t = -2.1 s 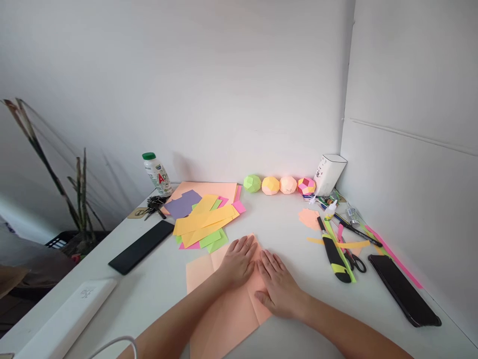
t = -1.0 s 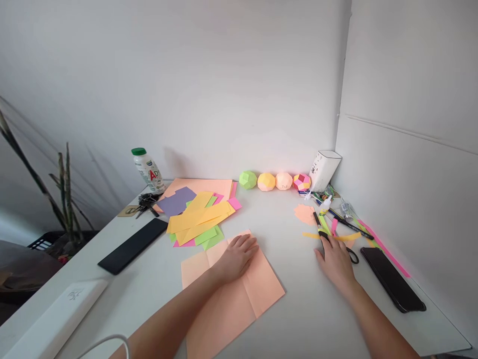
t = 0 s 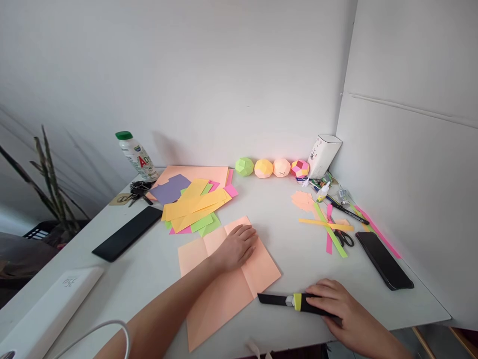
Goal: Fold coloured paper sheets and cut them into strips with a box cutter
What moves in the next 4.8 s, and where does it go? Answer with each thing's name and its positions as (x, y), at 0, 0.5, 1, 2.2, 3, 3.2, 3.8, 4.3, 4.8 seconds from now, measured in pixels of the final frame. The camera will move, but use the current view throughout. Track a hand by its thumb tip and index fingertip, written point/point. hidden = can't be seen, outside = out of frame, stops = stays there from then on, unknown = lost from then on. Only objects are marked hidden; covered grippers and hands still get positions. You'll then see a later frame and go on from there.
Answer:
black and green box cutter: (300, 302) (310, 295) (309, 299) (310, 298) (305, 289) (302, 283) (298, 275) (293, 265) (288, 258)
left hand: (253, 247)/(260, 241) (261, 263)/(262, 243) (269, 273)/(273, 251) (271, 284)/(281, 266) (273, 287)/(284, 263) (273, 286)/(282, 259) (272, 279)/(265, 247) (270, 275)/(262, 241) (270, 273)/(259, 234)
right hand: (328, 311)/(302, 303) (334, 309)/(310, 296) (335, 321)/(305, 300) (337, 323)/(304, 296) (329, 308)/(300, 285) (326, 300)/(297, 280) (319, 290)/(293, 272) (313, 277)/(290, 263) (305, 267)/(282, 255)

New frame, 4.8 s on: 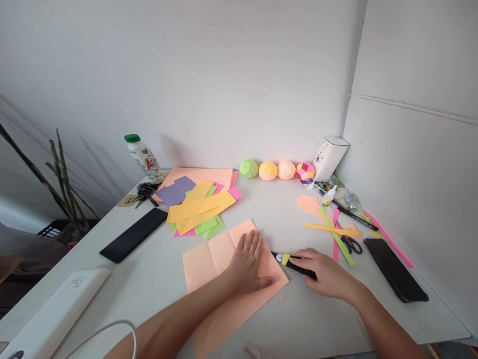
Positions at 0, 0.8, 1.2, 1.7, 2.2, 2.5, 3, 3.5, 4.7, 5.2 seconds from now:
black and green box cutter: (293, 264) (290, 256) (288, 250) (281, 247) (277, 241) (277, 238) (273, 233) (274, 233) (280, 242) (280, 243)
creased peach paper sheet: (237, 293) (237, 293) (238, 292) (237, 292) (236, 291) (236, 291) (235, 291) (236, 289) (236, 282) (235, 284)
left hand: (274, 279)/(263, 238) (264, 255)/(259, 240) (265, 258)/(258, 231) (266, 259)/(257, 229) (266, 259)/(254, 227) (265, 259)/(254, 225) (266, 259)/(254, 224) (264, 254)/(254, 223) (245, 230)/(240, 220) (242, 227)/(241, 224)
right hand: (310, 275)/(287, 261) (308, 266)/(286, 254) (305, 261)/(284, 249) (299, 255)/(278, 245) (292, 250)/(274, 238) (292, 247)/(274, 237) (289, 244)/(272, 233) (290, 245)/(273, 233) (295, 251)/(277, 241) (295, 251)/(277, 240)

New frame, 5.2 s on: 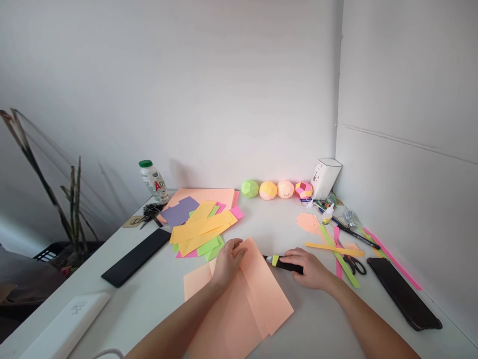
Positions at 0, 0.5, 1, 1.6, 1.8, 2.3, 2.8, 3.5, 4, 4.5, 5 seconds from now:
black and green box cutter: (282, 263) (282, 263) (281, 263) (280, 255) (281, 256) (285, 255) (293, 263) stops
creased peach paper sheet: (236, 311) (235, 311) (233, 305) (233, 305) (233, 308) (237, 305) (239, 303) (241, 301) stops
wide peach paper strip: (266, 290) (265, 295) (231, 256) (200, 220) stops
right hand: (297, 272)/(279, 261) (297, 272)/(278, 261) (297, 271)/(278, 261) (296, 266)/(278, 255) (297, 266)/(280, 255) (302, 266)/(286, 254) (299, 266)/(286, 257) (298, 262)/(286, 257) (298, 261)/(286, 257) (298, 261)/(286, 257) (298, 262)/(288, 262)

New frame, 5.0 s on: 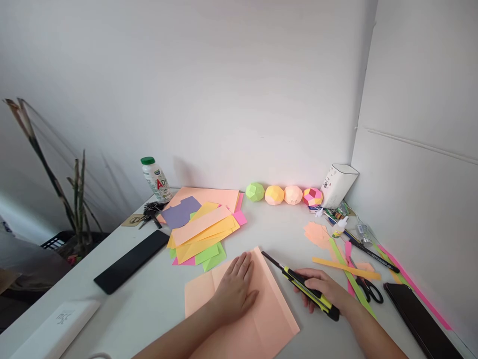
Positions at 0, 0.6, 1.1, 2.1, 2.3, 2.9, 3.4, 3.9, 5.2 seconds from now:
black and green box cutter: (303, 285) (303, 286) (304, 291) (281, 263) (276, 259) (305, 321) outside outside outside
creased peach paper sheet: (240, 316) (239, 318) (240, 322) (238, 329) (239, 327) (235, 335) stops
left hand: (256, 291)/(255, 263) (257, 290)/(255, 263) (255, 287)/(260, 258) (258, 291)/(259, 267) (259, 291)/(259, 263) (257, 290)/(266, 275) (263, 299)/(271, 287) (269, 316)/(279, 305) (277, 343)/(290, 311)
right hand: (305, 284)/(293, 282) (305, 285)/(290, 277) (305, 290)/(289, 281) (274, 256)/(269, 255) (267, 256)/(263, 253) (296, 325)/(287, 313) outside/(316, 343) outside/(329, 353) outside/(320, 349)

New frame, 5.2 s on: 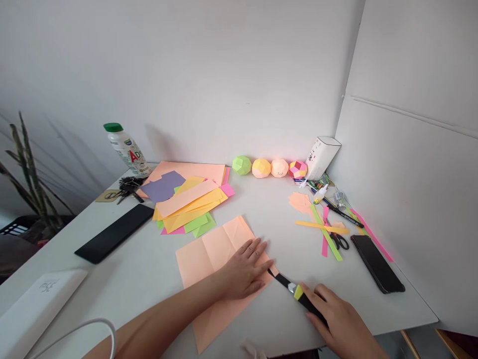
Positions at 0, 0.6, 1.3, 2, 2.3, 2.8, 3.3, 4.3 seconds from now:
black and green box cutter: (299, 293) (301, 289) (298, 284) (294, 277) (291, 274) (289, 270) (289, 269) (284, 263)
left hand: (264, 285)/(275, 261) (264, 285)/(276, 261) (264, 285)/(275, 261) (265, 285)/(269, 253) unknown
right hand: (312, 310)/(298, 285) (315, 305)/(300, 282) (310, 295)/(295, 274) (304, 287)/(291, 267) (302, 284)/(289, 265) (300, 280)/(288, 261) (300, 280)/(288, 260) (296, 274)/(284, 255)

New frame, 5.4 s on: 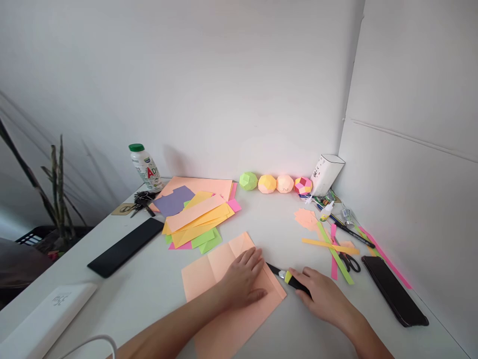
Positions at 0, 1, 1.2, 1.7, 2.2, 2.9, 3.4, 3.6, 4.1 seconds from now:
black and green box cutter: (290, 279) (289, 290) (293, 290) (290, 287) (290, 283) (287, 279) (285, 277) (284, 276) (285, 273)
creased peach paper sheet: (233, 301) (237, 309) (237, 311) stops
right hand: (302, 289)/(289, 269) (302, 304)/(290, 280) (305, 302)/(293, 279) (302, 298)/(290, 275) (301, 293)/(289, 272) (298, 290)/(288, 270) (296, 289)/(285, 268) (296, 287)/(285, 267) (295, 283)/(284, 263)

